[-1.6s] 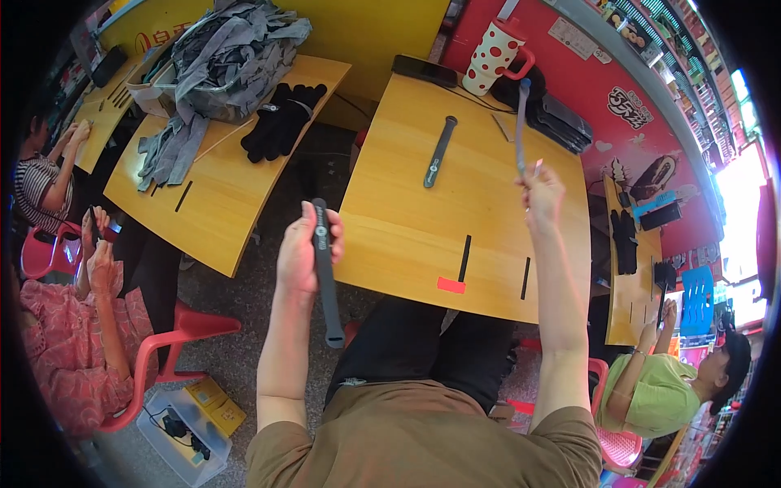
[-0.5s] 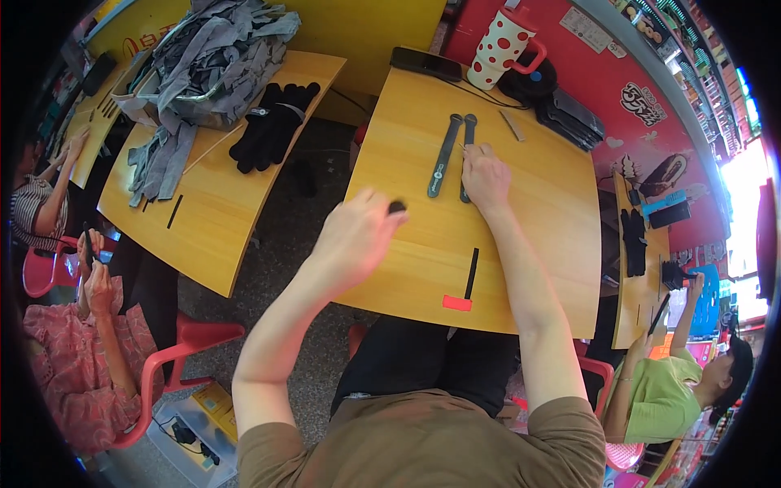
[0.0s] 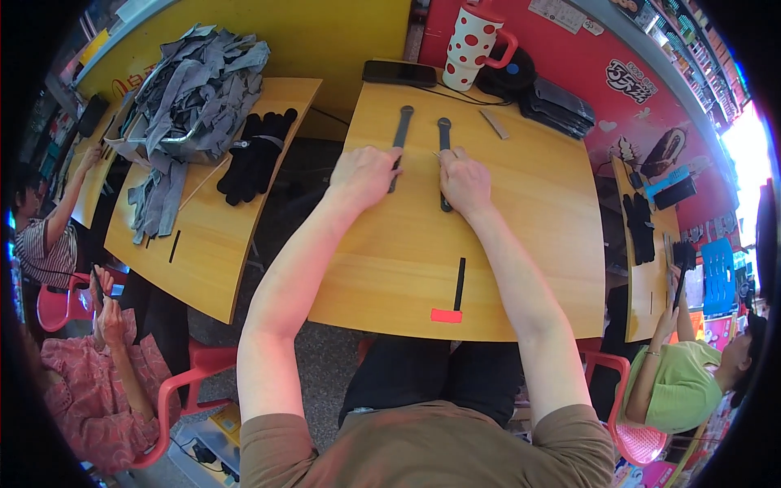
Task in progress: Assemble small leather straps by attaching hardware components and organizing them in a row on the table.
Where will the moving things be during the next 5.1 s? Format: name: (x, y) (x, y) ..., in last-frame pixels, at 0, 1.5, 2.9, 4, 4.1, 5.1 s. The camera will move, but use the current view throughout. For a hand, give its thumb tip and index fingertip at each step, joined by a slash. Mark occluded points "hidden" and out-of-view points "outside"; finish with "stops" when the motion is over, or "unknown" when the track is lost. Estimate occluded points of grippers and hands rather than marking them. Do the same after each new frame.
dark gray strap with logo: (398, 148) (376, 140) stops
dark gray strap with logo: (444, 161) (413, 146) stops
stack of dark gray straps: hidden (352, 351) (409, 370) (390, 372) (390, 373) (400, 374)
small white-handled metal tool: hidden (382, 336) (432, 344) hidden hidden hidden
left hand: (400, 169)/(394, 158) (357, 293)/(372, 312) (412, 330)/(429, 342) (422, 336)/(422, 337) (422, 335)/(424, 336) (419, 333)/(431, 336)
right hand: (444, 162)/(446, 164) (393, 346)/(388, 345) (439, 361)/(442, 345) (434, 358)/(442, 358) (432, 358)/(440, 359) (426, 359)/(449, 349)

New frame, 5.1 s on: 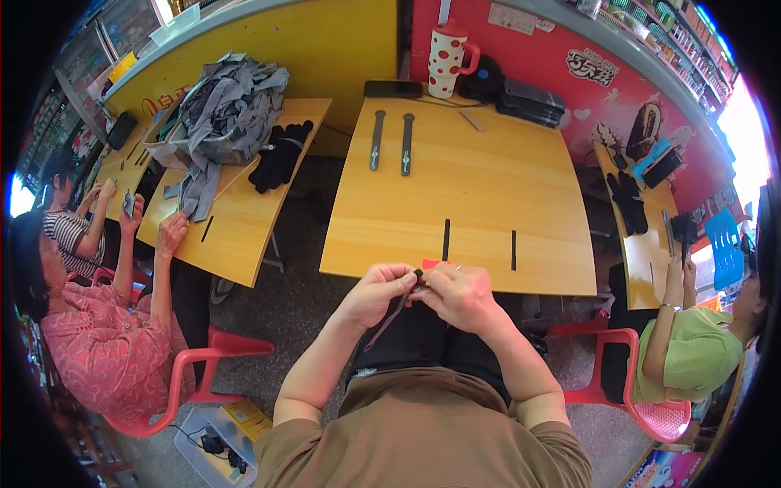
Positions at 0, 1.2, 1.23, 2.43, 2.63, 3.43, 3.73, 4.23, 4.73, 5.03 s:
dark gray strap with logo: hidden (446, 152) (442, 156) (478, 88) (456, 111) (444, 137) (445, 140) stops
stack of dark gray straps: (394, 311) (357, 269) (358, 271) (350, 182) (349, 181) (361, 212) (368, 228) (377, 283) (430, 286) (417, 303)
left hand: (410, 273)/(421, 279) (320, 220)/(341, 221) (328, 221)/(349, 223) (398, 168)/(397, 170) (398, 166)/(398, 169) (396, 168)/(388, 147) (390, 235)/(388, 210) (360, 232)/(376, 246) (418, 257)/(434, 253) (418, 263)/(437, 277)
right hand: (417, 295)/(435, 284) (481, 165)/(484, 182) (478, 172)/(483, 188) (479, 110)/(482, 103) (457, 120)/(459, 114) (445, 149)/(445, 150) (443, 141)/(445, 146) (444, 182)/(444, 179) (432, 306)/(442, 287) (462, 307)/(456, 297)

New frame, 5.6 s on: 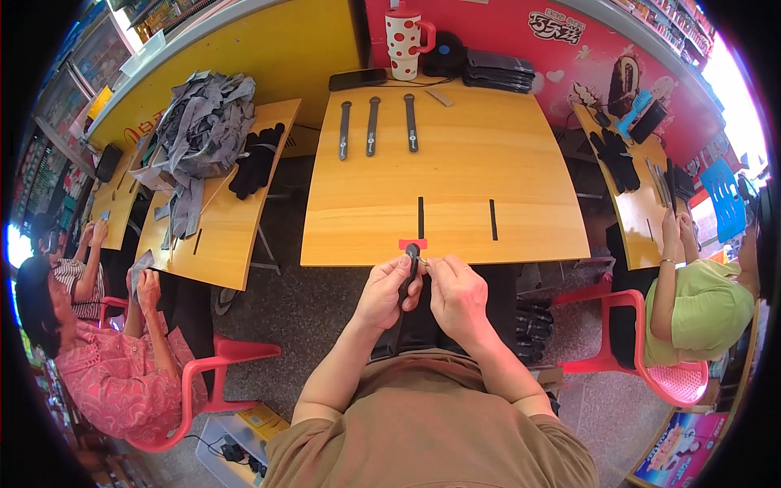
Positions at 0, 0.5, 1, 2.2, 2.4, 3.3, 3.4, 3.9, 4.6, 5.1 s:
dark gray strap with logo: hidden hidden hidden hidden hidden hidden hidden (504, 116) (473, 112) (476, 120)
stack of dark gray straps: (405, 288) (413, 266) (416, 289) (396, 290) (382, 291) (353, 287) (290, 254) (290, 259) (332, 245) (331, 249)
small white-handled metal tool: (425, 261) (422, 271) hidden hidden (407, 277) (438, 276) (441, 298) hidden hidden (486, 123)
left hand: (405, 256)/(421, 271) (416, 269)/(423, 283) (417, 298)/(400, 303) (394, 244)/(405, 248) (382, 241)/(395, 248) (324, 240)/(339, 243) (261, 229)/(276, 225) (255, 215)/(272, 211) (309, 211)/(328, 212) (303, 218)/(326, 220)
right hand: (436, 278)/(431, 266) (432, 286)/(432, 264) (446, 283)/(440, 270) (413, 278)/(416, 283) (405, 281)/(421, 280) (385, 312)/(389, 307) (394, 341)/(398, 337) (508, 138)/(511, 152) (487, 125)/(492, 127) (483, 128)/(487, 132)

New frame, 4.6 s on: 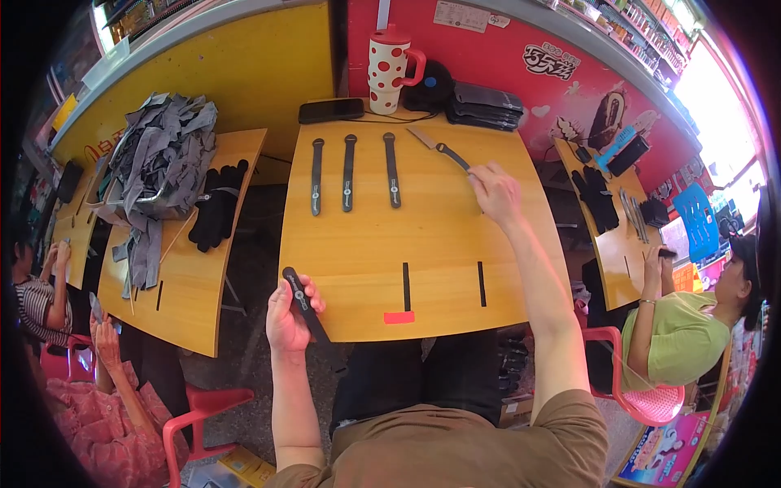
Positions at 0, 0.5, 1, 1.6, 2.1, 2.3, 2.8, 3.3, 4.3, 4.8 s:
stack of dark gray straps: (310, 317) (310, 323) (308, 323) (310, 319) (339, 344) (369, 355) (381, 363) (382, 361) (394, 353) (385, 339)
small white-handled metal tool: hidden (469, 165) (465, 166) (485, 170) (458, 242) (401, 330) (402, 331) (400, 330) (402, 350) (418, 333)
left hand: (282, 280)/(303, 280) (276, 288)/(302, 289) (273, 290)/(299, 289) (275, 284)/(301, 283) (332, 305)/(349, 303) (366, 315)/(384, 318) (378, 326)/(397, 328) (380, 325)/(397, 330) (399, 356)/(388, 361) (387, 342)/(396, 343)
right hand: (475, 175)/(479, 175) (465, 171)/(469, 175) (463, 170)/(464, 171) (476, 165)/(480, 161) (466, 256)/(455, 248) (408, 335)/(397, 326) (409, 339)/(406, 330) (411, 340)/(406, 330) (425, 356)/(419, 344) (428, 338)/(427, 333)

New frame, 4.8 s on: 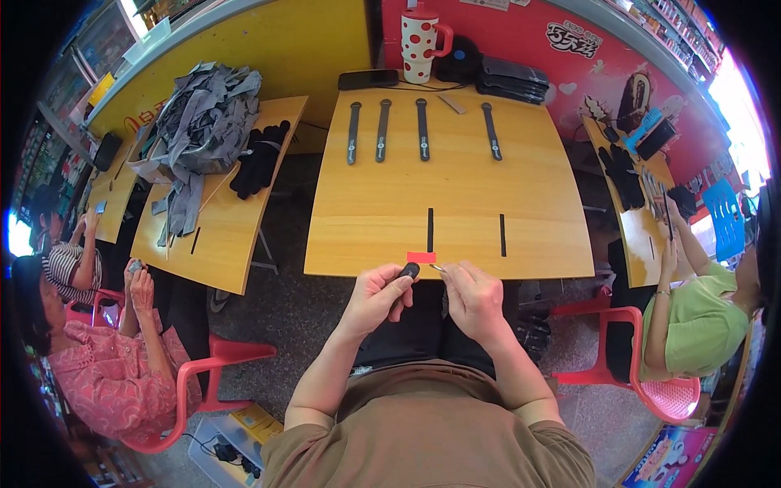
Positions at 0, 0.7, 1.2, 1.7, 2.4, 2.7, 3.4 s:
stack of dark gray straps: (406, 276) (413, 285) (403, 282) (396, 301) (384, 295) (372, 304) (264, 244)
small white-handled metal tool: (438, 268) (426, 273) (418, 277) hidden hidden hidden hidden
left hand: (409, 278)/(417, 281) (413, 289)/(414, 287) (412, 284)/(417, 274) (406, 278)/(420, 281) (390, 267)/(401, 261) (381, 285)/(393, 272) (218, 211)/(231, 205)
right hand: (447, 274)/(446, 269) (446, 296)/(444, 288) (423, 285)/(430, 290) (419, 287)/(431, 285) (398, 294)/(418, 278) (398, 298)/(402, 294) (505, 283)/(511, 290)

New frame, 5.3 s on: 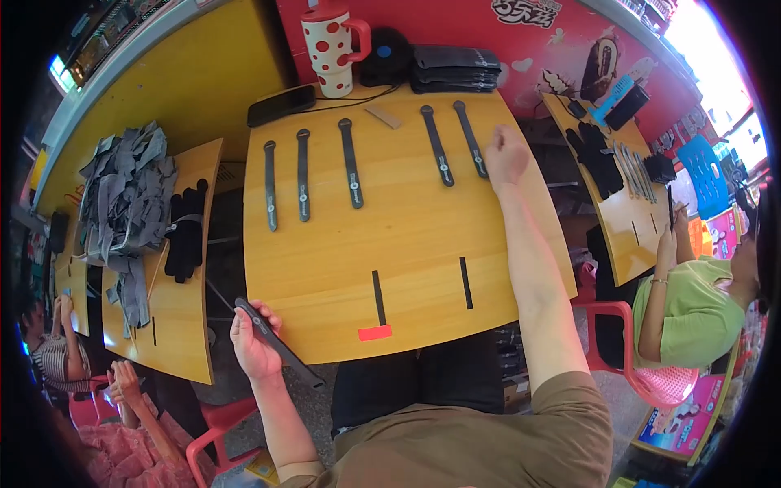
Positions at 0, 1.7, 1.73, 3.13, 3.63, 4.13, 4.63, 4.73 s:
stack of dark gray straps: (277, 343) (363, 391) (363, 391) (304, 397) (362, 355) (354, 362) (335, 368) (335, 369)
small white-handled metal tool: hidden (376, 360) (376, 360) hidden (373, 356) (359, 365) (345, 373) (343, 371)
left hand: (236, 310)/(253, 303) (352, 352)/(372, 355) (352, 351)/(371, 355) (367, 374)/(355, 376) (362, 361)/(365, 343) (355, 360)/(364, 356) (326, 345)/(338, 345) (334, 351)/(344, 348)
right hand: (496, 132)/(495, 128) (389, 366)/(385, 362) (389, 366)/(385, 362) (400, 379)/(400, 372) (375, 361)/(386, 358) (370, 367)/(376, 364) (351, 380)/(363, 377) (349, 383)/(359, 375)

